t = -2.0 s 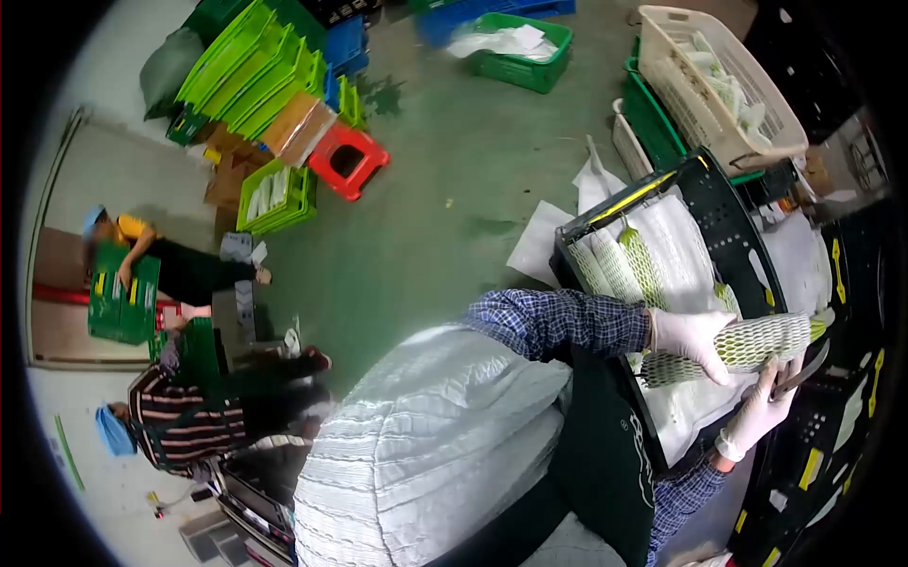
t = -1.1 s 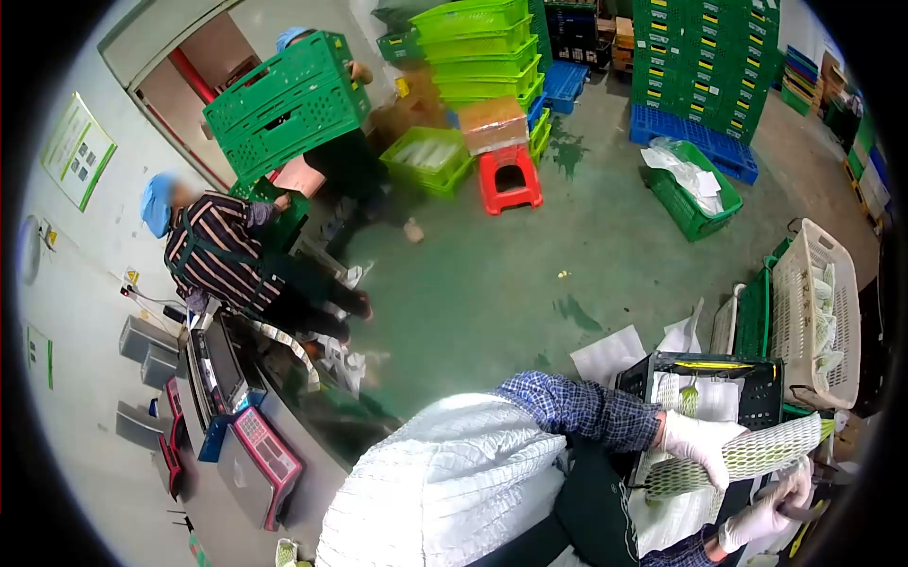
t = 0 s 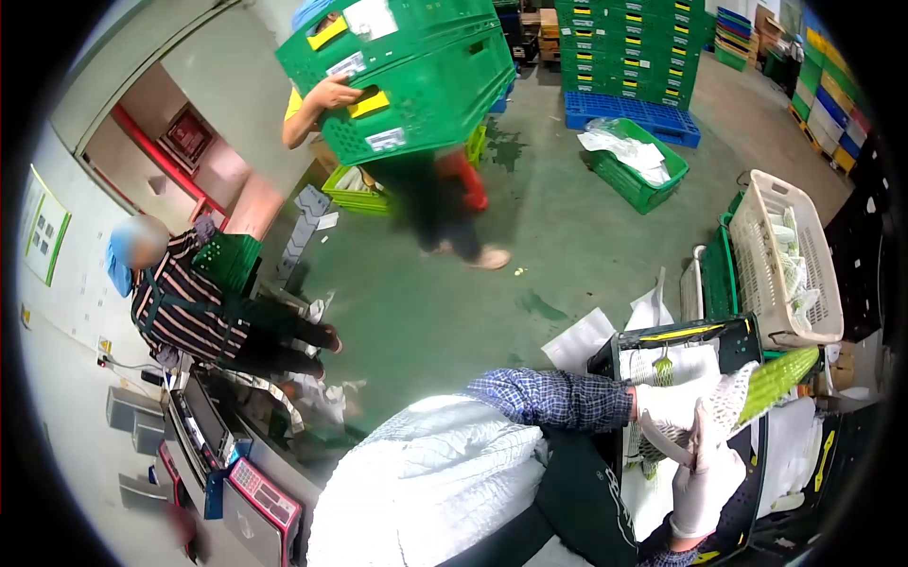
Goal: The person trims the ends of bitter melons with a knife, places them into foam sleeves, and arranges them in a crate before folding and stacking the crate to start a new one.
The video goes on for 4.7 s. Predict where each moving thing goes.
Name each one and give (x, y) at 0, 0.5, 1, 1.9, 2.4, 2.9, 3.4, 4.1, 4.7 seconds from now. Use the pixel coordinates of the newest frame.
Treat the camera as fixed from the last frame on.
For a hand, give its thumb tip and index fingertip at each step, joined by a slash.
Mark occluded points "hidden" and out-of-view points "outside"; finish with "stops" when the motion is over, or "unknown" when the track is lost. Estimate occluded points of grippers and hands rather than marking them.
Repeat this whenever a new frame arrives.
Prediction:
curved knife: (667, 444) (678, 430) (667, 415) (651, 446) outside (693, 506) outside outside hidden
bitter melon in foam net sleeve: (731, 401) (737, 360) (734, 349) (730, 400) (739, 413) (708, 443) (697, 443) (721, 527) outside
left hand: (703, 439)/(735, 390) (714, 405)/(739, 355) (716, 377)/(730, 367) (710, 423)/(735, 383) (710, 447)/(737, 425) (711, 454)/(725, 445) (698, 440)/(715, 426) (725, 472)/(730, 492) (736, 426)/(729, 435)
right hand: (698, 449)/(706, 400) (697, 436)/(721, 400) (683, 428)/(709, 392) (672, 468)/(700, 437) (733, 536)/(741, 524) (688, 517)/(718, 515) (723, 553)/(736, 552) (693, 551)/(711, 529) outside

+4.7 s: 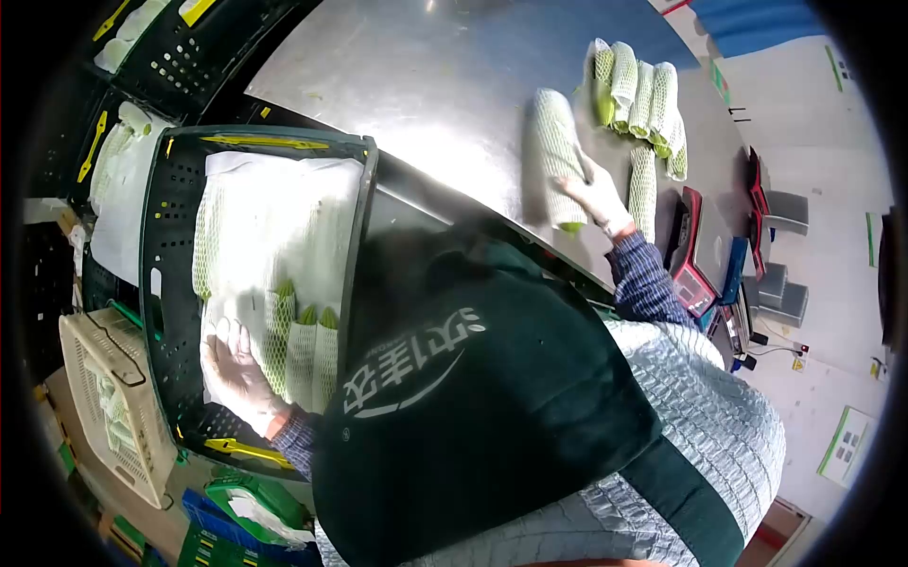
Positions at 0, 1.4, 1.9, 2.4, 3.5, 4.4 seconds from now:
left hand: (204, 349)/(210, 326) (335, 421)/(328, 424) (346, 409)/(342, 416) (346, 409)/(339, 414) (345, 405)/(341, 413) outside
right hand: (558, 182)/(564, 152) (317, 189)/(304, 189) (325, 187)/(332, 198) (318, 194)/(339, 203) (318, 178)/(326, 193) (323, 186)/(324, 204)

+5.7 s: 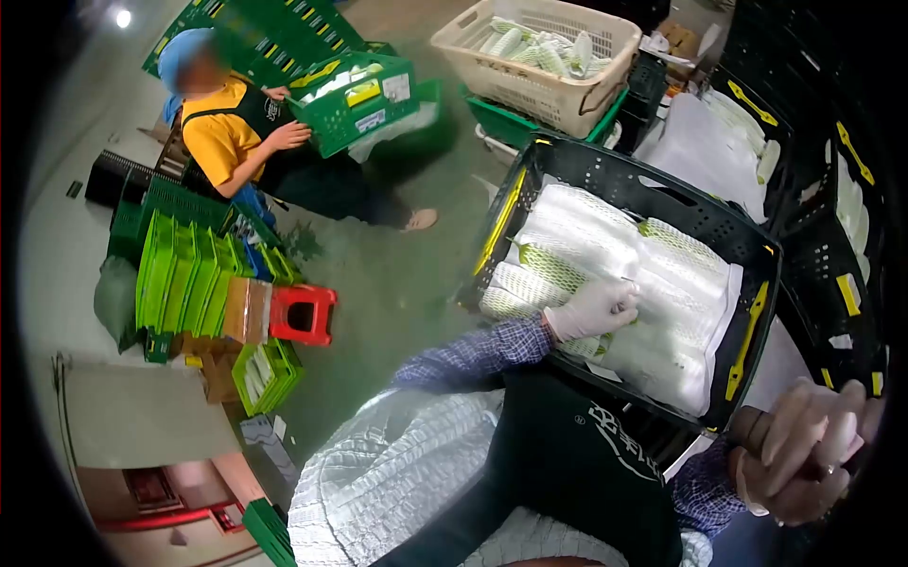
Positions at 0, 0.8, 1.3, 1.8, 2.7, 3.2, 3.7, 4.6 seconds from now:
curved knife: hidden hidden hidden hidden (764, 478) (770, 392) (780, 337) (727, 311)
bitter melon in foam net sleeve: (565, 276) (565, 276) (565, 276) (565, 276) (584, 289) (634, 215) (686, 267) (665, 296)
left hand: (632, 314)/(640, 291) (615, 321)/(620, 306) (602, 310)/(606, 293) (565, 280)/(573, 263) (567, 303)/(568, 270) (608, 234)/(620, 213) (638, 323)/(670, 264) (636, 256)/(668, 267)

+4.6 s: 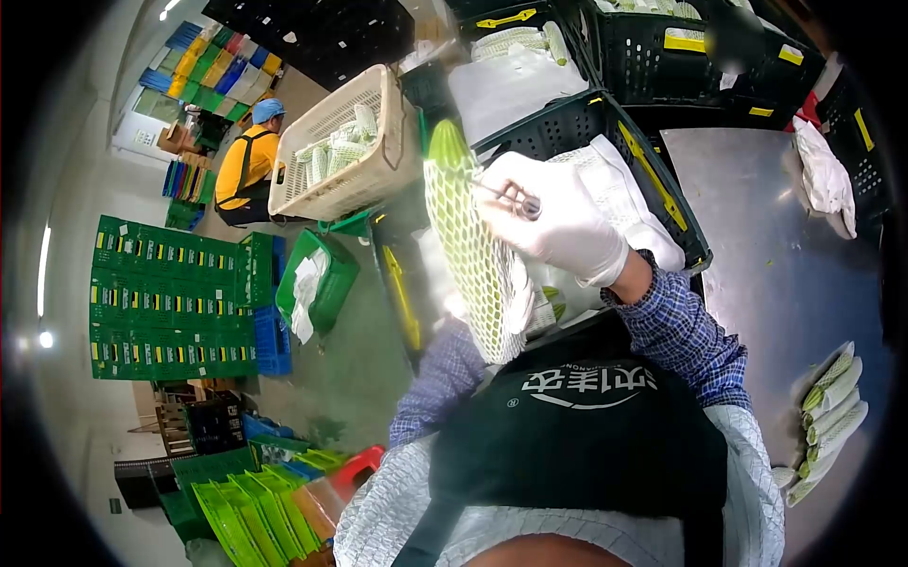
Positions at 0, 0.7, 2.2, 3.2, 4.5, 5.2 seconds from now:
curved knife: (511, 198) (498, 180) (511, 269) (509, 307) (673, 132) (678, 114)
bitter melon in foam net sleeve: (471, 241) (495, 217) (522, 194) (477, 210) (627, 207) (632, 201)
left hand: (461, 232)/(494, 212) (495, 252)/(528, 222) (492, 213)/(472, 202) (484, 243)/(447, 219) (566, 297)/(566, 192) (587, 280)/(573, 201)
right hand: (485, 222)/(482, 204) (503, 205)/(497, 173) (538, 252)/(543, 232) (530, 266)/(519, 235) (618, 176)/(595, 118) (641, 122)/(614, 132)

